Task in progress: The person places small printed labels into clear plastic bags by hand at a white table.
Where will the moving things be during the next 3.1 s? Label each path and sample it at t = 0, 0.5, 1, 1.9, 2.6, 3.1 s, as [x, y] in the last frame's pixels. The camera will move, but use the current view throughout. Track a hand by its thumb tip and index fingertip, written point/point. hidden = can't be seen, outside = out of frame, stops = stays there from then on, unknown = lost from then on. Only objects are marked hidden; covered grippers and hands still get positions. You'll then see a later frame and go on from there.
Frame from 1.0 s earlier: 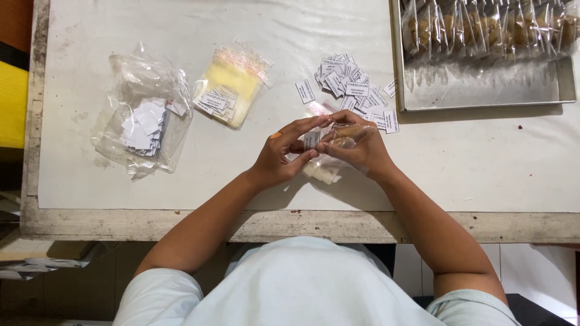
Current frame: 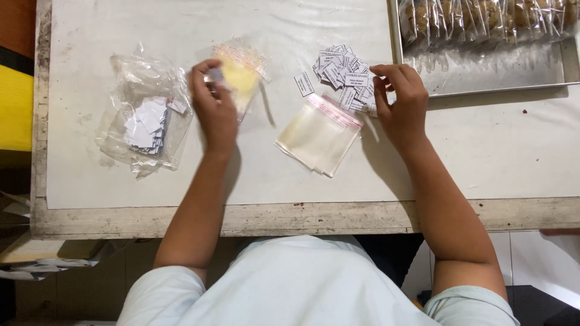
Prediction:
small printed label: [215, 75] [207, 97] stops
small printed label: hidden hidden [359, 85] [413, 124] [349, 91] hidden
left hand: [215, 86]/[214, 65] [276, 106]/[260, 87] [300, 120]/[292, 107] [306, 126]/[305, 111] [297, 113]/[285, 93] [308, 128]/[298, 103]
right hand: [377, 79]/[370, 73] [365, 89]/[355, 82] [368, 89]/[359, 79] [412, 120]/[418, 117] [350, 104]/[350, 97] [335, 117]/[336, 115]

